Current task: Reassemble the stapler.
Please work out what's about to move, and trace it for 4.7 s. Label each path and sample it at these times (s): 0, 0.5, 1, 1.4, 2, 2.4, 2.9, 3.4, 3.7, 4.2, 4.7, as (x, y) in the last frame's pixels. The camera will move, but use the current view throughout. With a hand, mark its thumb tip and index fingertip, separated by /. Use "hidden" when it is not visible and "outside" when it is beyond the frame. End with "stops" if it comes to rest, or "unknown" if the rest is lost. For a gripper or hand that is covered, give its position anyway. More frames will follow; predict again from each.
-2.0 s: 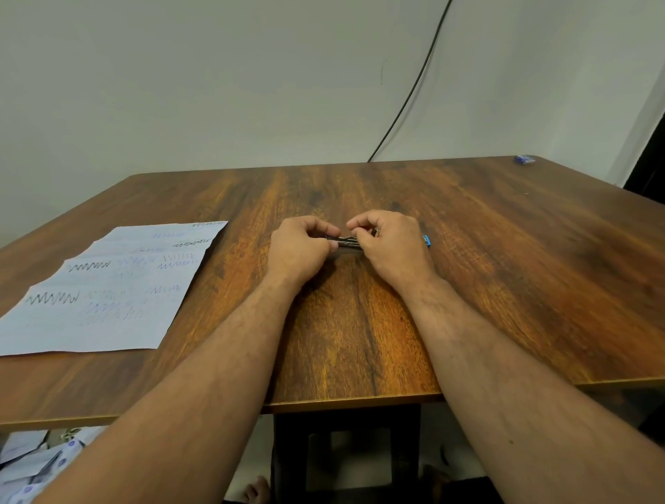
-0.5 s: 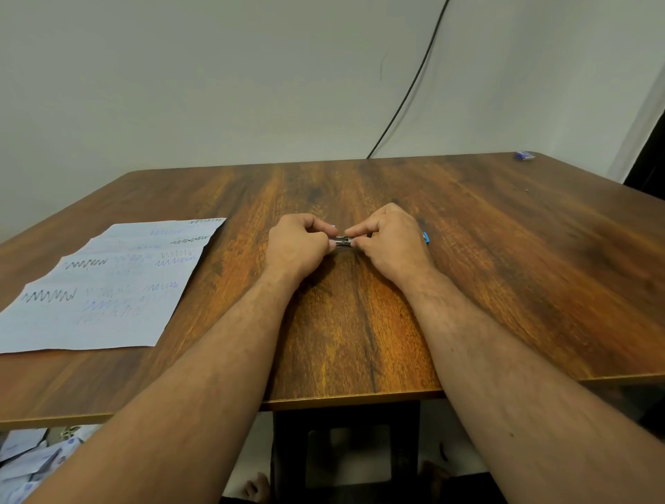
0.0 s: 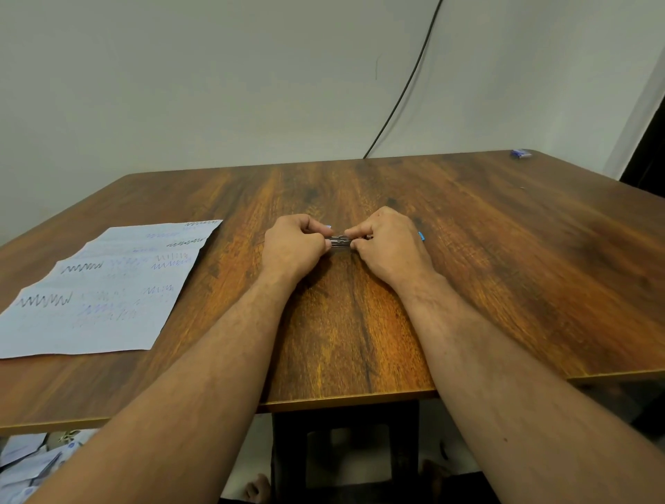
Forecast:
blue and silver stapler: (345, 241) (344, 241) (353, 240) (344, 240) (346, 239) (351, 227) (344, 219) (348, 213) (352, 209) (338, 216) (347, 221)
left hand: (325, 243)/(332, 231) (326, 244)/(332, 231) (332, 245)/(335, 230) (331, 246)/(334, 231) (332, 245)/(334, 230) (314, 233)/(320, 219) (299, 229)/(306, 209) (301, 227)/(307, 205) (302, 223)/(311, 205) (319, 226)/(328, 210) (321, 224)/(329, 214)
right hand: (355, 235)/(345, 230) (360, 234)/(345, 237) (367, 237)/(346, 233) (350, 238)/(350, 231) (356, 238)/(345, 231) (385, 232)/(378, 206) (385, 221)/(388, 208) (388, 207)/(416, 185) (384, 192)/(417, 172) (338, 223)/(338, 201) (344, 219)/(339, 206)

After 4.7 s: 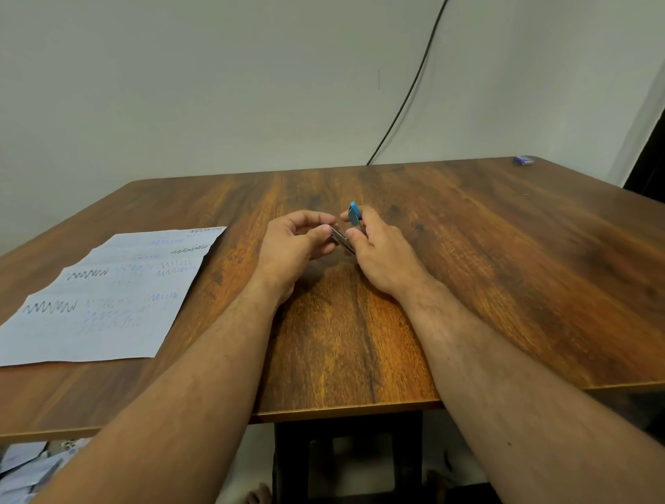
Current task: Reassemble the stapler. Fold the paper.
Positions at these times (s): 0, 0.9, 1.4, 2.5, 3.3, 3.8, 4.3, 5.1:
blue and silver stapler: (350, 229) (357, 222) (349, 237) (349, 257) stops
white paper with scribbles: (112, 291) (112, 291) (112, 291) (82, 295) (129, 275) (306, 269) (317, 269) (306, 234)
left hand: (324, 232)/(333, 222) (312, 224)/(323, 217) (310, 232)/(315, 214) (181, 248)/(187, 223) (169, 256)/(177, 235) (248, 233)/(220, 222) (258, 232)/(252, 219) (233, 205)/(239, 209)
right hand: (347, 227)/(343, 213) (338, 223)/(354, 234) (332, 245)/(347, 225) (209, 272)/(215, 240) (204, 243)/(220, 212) (360, 217)/(358, 191) (362, 229)/(362, 213) (365, 212)/(378, 192)

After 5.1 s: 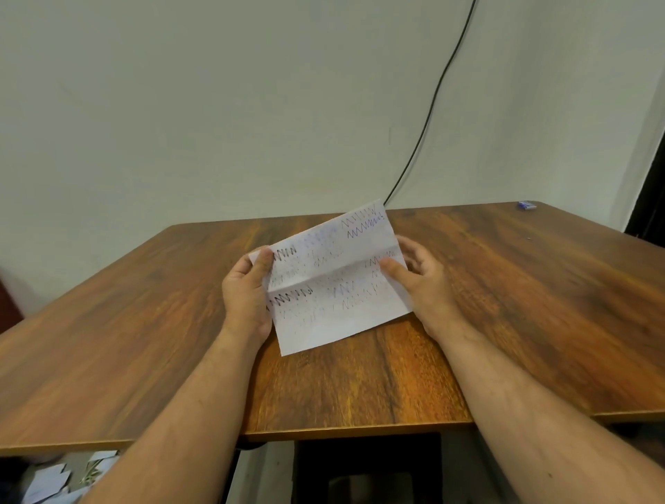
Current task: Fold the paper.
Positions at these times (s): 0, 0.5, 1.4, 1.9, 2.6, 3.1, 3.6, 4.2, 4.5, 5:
white paper with scribbles: (332, 277) (351, 258) (355, 285) (364, 269) (356, 286) (356, 284) (350, 278) (352, 276) (352, 277) (352, 283)
left hand: (271, 252)/(276, 256) (303, 254)/(313, 268) (330, 298)/(322, 269) (314, 270)/(323, 269) (295, 268)/(297, 261) (316, 281)/(316, 274) (307, 283)/(307, 267) (313, 285)/(310, 269) (306, 269)/(309, 263) (312, 290)/(311, 269)
right hand: (381, 259)/(392, 240) (388, 256)/(381, 240) (379, 255)/(381, 254) (388, 256)/(390, 246) (417, 233)/(388, 261) (394, 273)/(394, 273) (392, 287)/(389, 278) (396, 276)/(394, 267) stops

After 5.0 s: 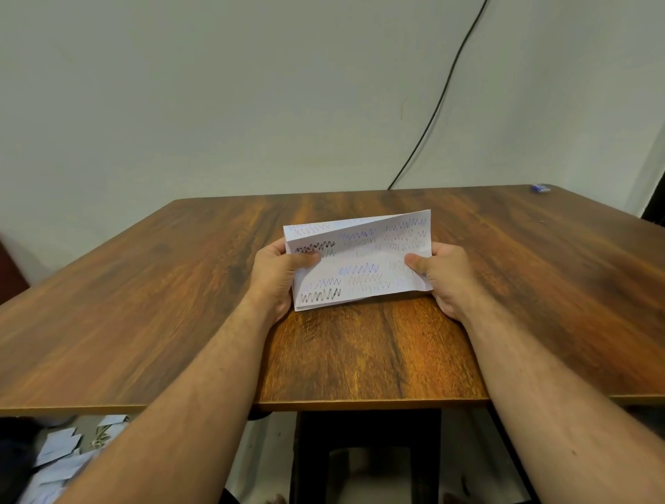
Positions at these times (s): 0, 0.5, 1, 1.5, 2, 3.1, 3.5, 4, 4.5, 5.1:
white paper with scribbles: (361, 260) (359, 261) (356, 263) (355, 265) (347, 265) (354, 277) (354, 281) (359, 281) (358, 273) (354, 268)
left hand: (320, 266)/(319, 244) (307, 266)/(316, 239) (310, 265)/(316, 241) (309, 264)/(317, 242) (307, 265)/(314, 245) (309, 268)/(319, 248) (303, 267)/(317, 243) stops
right hand: (405, 259)/(403, 246) (405, 261)/(401, 249) (400, 260)/(416, 230) (400, 251)/(421, 222) (383, 252)/(413, 192) (294, 234)/(294, 231) (318, 236)/(315, 229) (347, 246)/(357, 241) (363, 239)/(360, 233) (394, 235)/(395, 229)

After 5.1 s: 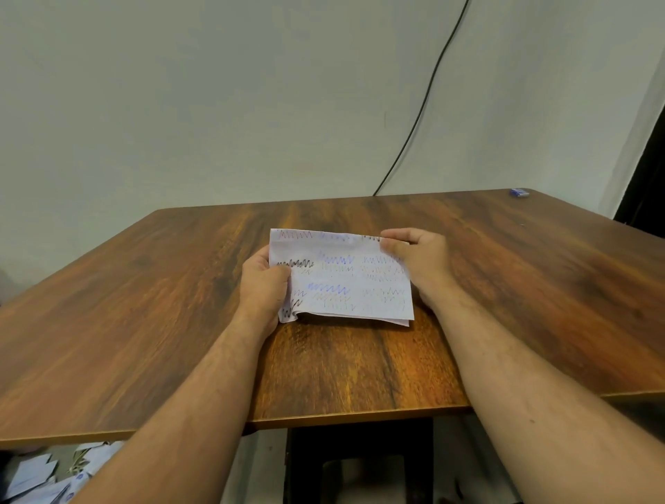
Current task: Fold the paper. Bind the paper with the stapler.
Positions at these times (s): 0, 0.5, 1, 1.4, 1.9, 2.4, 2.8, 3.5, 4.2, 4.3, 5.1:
blue and silver stapler: hidden hidden (376, 285) (376, 285) (364, 275) (357, 256) (336, 260) (328, 274) (328, 277) (330, 277) (343, 271)
white paper with scribbles: (342, 276) (340, 272) (333, 251) (329, 249) (313, 234) (304, 229) (291, 228) (301, 222) (307, 220) (308, 220) (314, 244)
left hand: (286, 275)/(301, 248) (287, 273)/(297, 244) (285, 261)/(269, 242) (294, 257)/(304, 243) (300, 266)/(293, 234) (302, 267)/(288, 233) (299, 268)/(275, 232) (307, 269)/(280, 225) (299, 262)/(288, 223) (298, 262)/(288, 223) (305, 263)/(306, 248)
right hand: (381, 242)/(382, 235) (390, 238)/(392, 238) (388, 240)/(384, 247) (395, 238)/(386, 243) (361, 273)/(359, 260) (347, 270)/(356, 252) (324, 277)/(332, 255) (315, 250)/(313, 282) (312, 260)/(318, 285) (313, 260)/(319, 285) (330, 242)/(326, 266)

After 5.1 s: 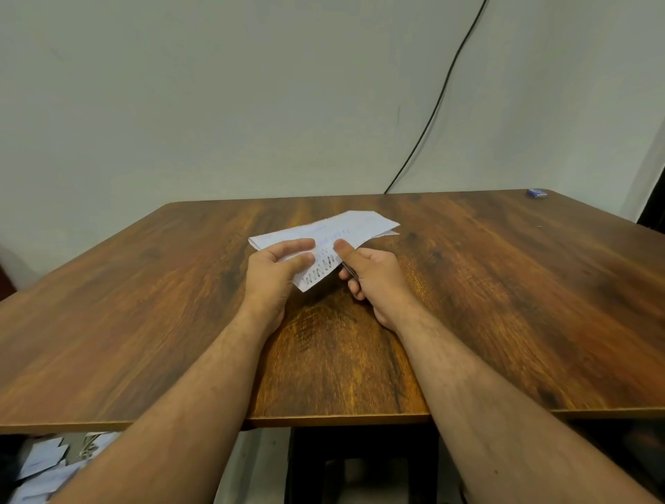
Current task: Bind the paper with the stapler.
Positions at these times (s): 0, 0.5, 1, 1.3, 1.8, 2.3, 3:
blue and silver stapler: (350, 269) (352, 272) (350, 273) (353, 270) (379, 262) (396, 265) (394, 259)
white paper with scribbles: (322, 241) (326, 235) (328, 239) (327, 233) (332, 238) (335, 244) (309, 231)
left hand: (312, 259)/(314, 245) (308, 266)/(314, 242) (308, 265)/(313, 243) (308, 266)/(314, 242) (303, 271)/(311, 244) (306, 272)/(315, 250) (288, 257)/(292, 239)
right hand: (338, 240)/(333, 263) (339, 244)/(339, 265) (338, 247)/(339, 275) (344, 242)/(341, 266) (372, 233)/(368, 251) (386, 235)/(381, 253) (384, 233)/(379, 254)

